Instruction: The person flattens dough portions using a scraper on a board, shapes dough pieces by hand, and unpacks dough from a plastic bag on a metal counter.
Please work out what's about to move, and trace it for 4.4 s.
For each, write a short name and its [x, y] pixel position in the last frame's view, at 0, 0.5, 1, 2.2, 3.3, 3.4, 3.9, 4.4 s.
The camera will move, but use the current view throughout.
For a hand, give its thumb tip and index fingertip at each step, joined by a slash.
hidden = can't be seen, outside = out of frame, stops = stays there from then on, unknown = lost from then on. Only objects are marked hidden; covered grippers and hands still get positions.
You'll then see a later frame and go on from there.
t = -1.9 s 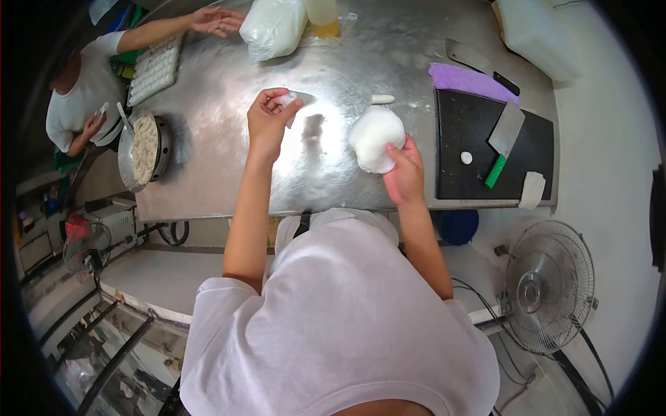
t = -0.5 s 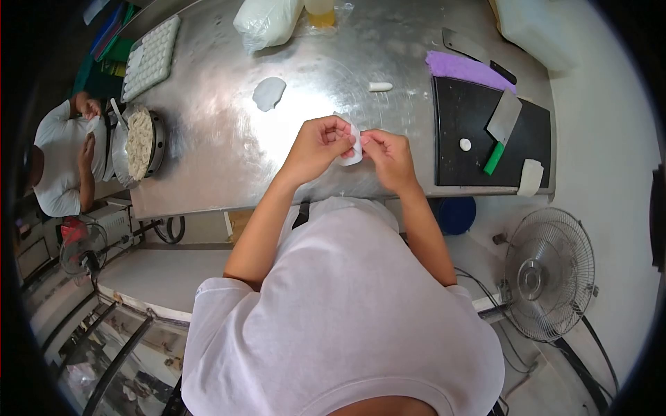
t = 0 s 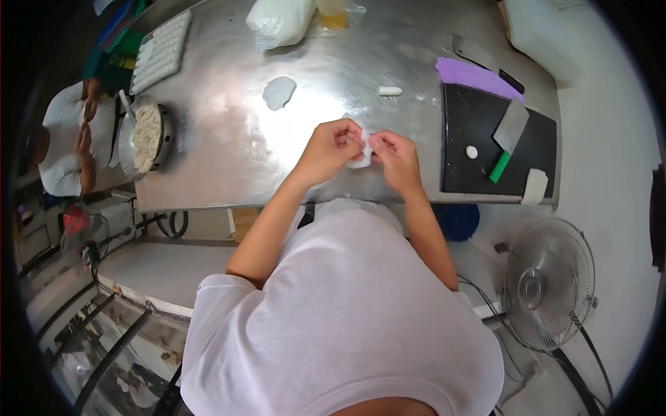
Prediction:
stack of white dough wrappers: [361, 147] [364, 143] [362, 142] [353, 144] [390, 115] [392, 111] [335, 112] [313, 98]
left hand: [362, 144]/[363, 140] [362, 145]/[362, 143] [363, 146]/[360, 145] [357, 141]/[353, 145] [316, 137]/[305, 120] [316, 144]/[306, 122] [323, 119]/[323, 107] [290, 99]/[291, 89]
right hand: [373, 138]/[365, 141] [371, 137]/[366, 141] [371, 138]/[367, 144] [359, 137]/[355, 139] [414, 121]/[405, 105] [401, 125]/[403, 111] [378, 136]/[380, 122] [371, 152]/[377, 135]

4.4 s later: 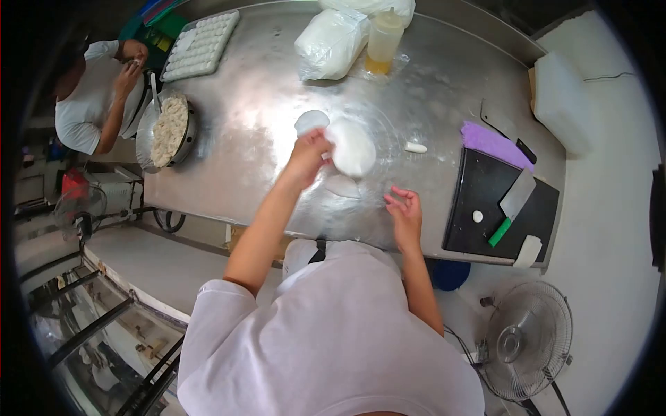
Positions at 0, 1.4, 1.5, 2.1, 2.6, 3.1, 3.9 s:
thin white dough wrapper: [311, 122] [314, 131] [317, 137] [353, 165] [391, 193] [454, 206] [524, 222]
thin white dough wrapper: [342, 186] [357, 175] [368, 171] hidden hidden hidden hidden
left hand: [329, 143]/[331, 132] [310, 127]/[315, 120] [318, 137]/[319, 123] [356, 165]/[359, 161] [393, 203]/[396, 198] [389, 208]/[401, 181] [516, 153]/[524, 148]
right hand: [390, 206]/[398, 191] [359, 177]/[363, 174] [370, 176]/[375, 172] [384, 174]/[392, 163] [397, 191]/[376, 188] [393, 198]/[380, 186] [528, 213]/[522, 211]

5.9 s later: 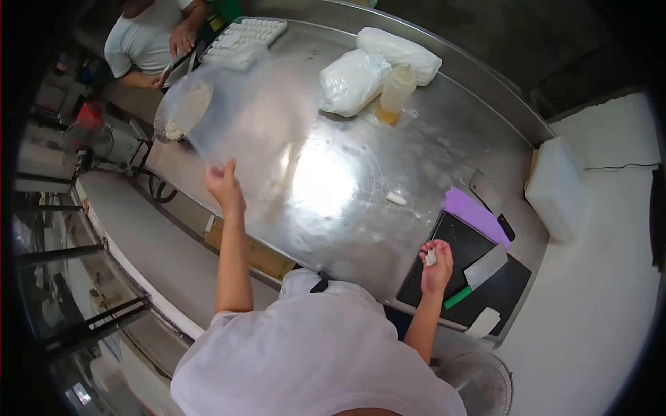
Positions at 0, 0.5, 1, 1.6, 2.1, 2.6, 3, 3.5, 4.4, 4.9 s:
thin white dough wrapper: [431, 257] [403, 251] [414, 239] [458, 233] hidden hidden hidden hidden hidden hidden
small white dough log: [396, 199] [396, 199] [396, 199] [385, 208] [372, 218] [345, 202] [376, 220] [366, 234] [380, 219] [388, 210]
green-handled cleaver: [481, 271] [481, 271] [481, 271] [481, 271] [481, 271] [481, 271] [481, 271] [481, 271] [447, 329] [414, 366]
clear plastic tray: [237, 109] [303, 53] [298, 59] stops
left hand: [225, 158]/[225, 168] [318, 56]/[311, 55] [333, 75]/[329, 65] [400, 210]/[408, 204] [370, 223]/[380, 212] [345, 206]/[352, 198] [374, 222]/[382, 217] [366, 240]/[374, 222] [400, 240]/[402, 198] [427, 248]/[439, 242]
right hand: [441, 243]/[435, 242] [410, 237]/[407, 236] [406, 241]/[418, 232] [450, 236]/[468, 231] unknown

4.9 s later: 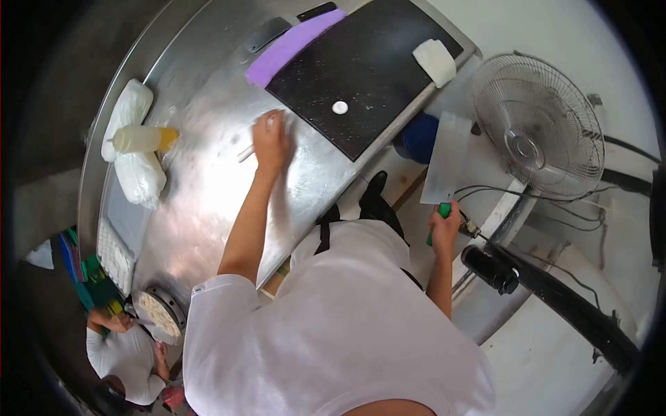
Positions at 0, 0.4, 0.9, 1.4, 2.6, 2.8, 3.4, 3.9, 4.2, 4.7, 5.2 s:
round white dough disc: [340, 107] [360, 118] hidden hidden hidden hidden hidden hidden [370, 111] stops
green-handled cleaver: [445, 168] [463, 172] [458, 120] [447, 63] [384, 138] [376, 132] [372, 129] [371, 119] [383, 96] [383, 107] [382, 109]
left hand: [288, 120]/[282, 105] [360, 120]/[356, 110] [392, 100]/[383, 75] [403, 116]/[388, 82] [378, 76]/[356, 57] [386, 126]/[379, 88] [385, 128]/[391, 91] [389, 124]/[406, 91] [397, 102]/[412, 72] [397, 110]/[404, 73] [399, 114]/[404, 75]
right hand: [434, 213]/[439, 206] [444, 211]/[448, 204] [460, 152]/[455, 160] [452, 88]/[451, 95] [397, 161]/[401, 167] [379, 147]/[389, 143] [367, 152]/[385, 138] [366, 145]/[386, 136] [377, 124]/[398, 116] [388, 135]/[402, 118] [391, 136]/[404, 118]

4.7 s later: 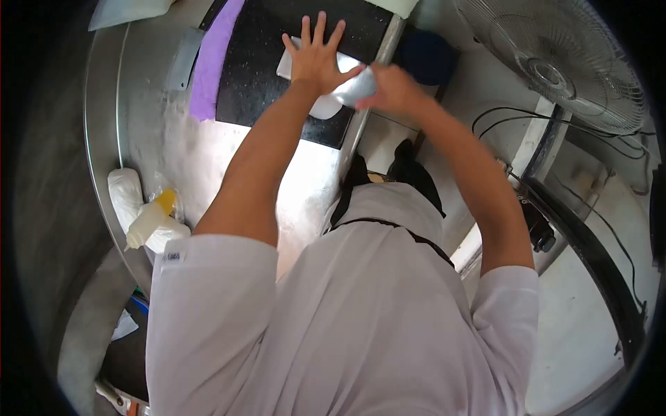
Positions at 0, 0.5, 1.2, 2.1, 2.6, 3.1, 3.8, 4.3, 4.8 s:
round white dough disc: [325, 106] [325, 106] [325, 106] [325, 106] [325, 106] [325, 106] [277, 82] [234, 102] [234, 104]
green-handled cleaver: [340, 79] [341, 81] [348, 70] [351, 74] [352, 76] [389, 48] [360, 164] [361, 111] [297, 123]
left hand: [361, 71]/[347, 25] [365, 75]/[348, 26] [373, 56]/[356, 13] unknown
right hand: [360, 110]/[371, 78] [366, 108]/[374, 77] [376, 99]/[384, 72] unknown

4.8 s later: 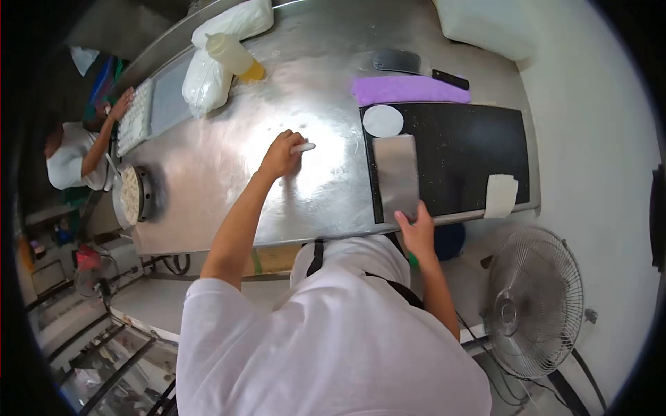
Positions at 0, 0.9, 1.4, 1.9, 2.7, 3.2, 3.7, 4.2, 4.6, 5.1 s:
small white dough portion: hidden hidden [273, 169] [283, 153] [245, 167] [375, 198] [414, 198] hidden hidden hidden
green-handled cleaver: [398, 185] [303, 155] [332, 172] [373, 179] [391, 202] [416, 260] [433, 291] [490, 251] [499, 203] [508, 218]
left hand: [299, 155]/[299, 146] [285, 153]/[285, 147] [272, 172]/[270, 168] [282, 153]/[285, 151] [251, 167]/[248, 165] [373, 205]/[378, 200] [408, 198]/[415, 192] [443, 219]/[460, 195] [444, 226]/[462, 194] [443, 229]/[453, 202]
right hand: [399, 213]/[408, 202] [316, 184]/[322, 176] [330, 203]/[344, 196] [361, 210]/[373, 208] [372, 229]/[384, 226] [389, 279]/[395, 282] [407, 305]/[412, 305] [477, 269]/[474, 270] [493, 216]/[488, 223] [496, 227]/[489, 234]

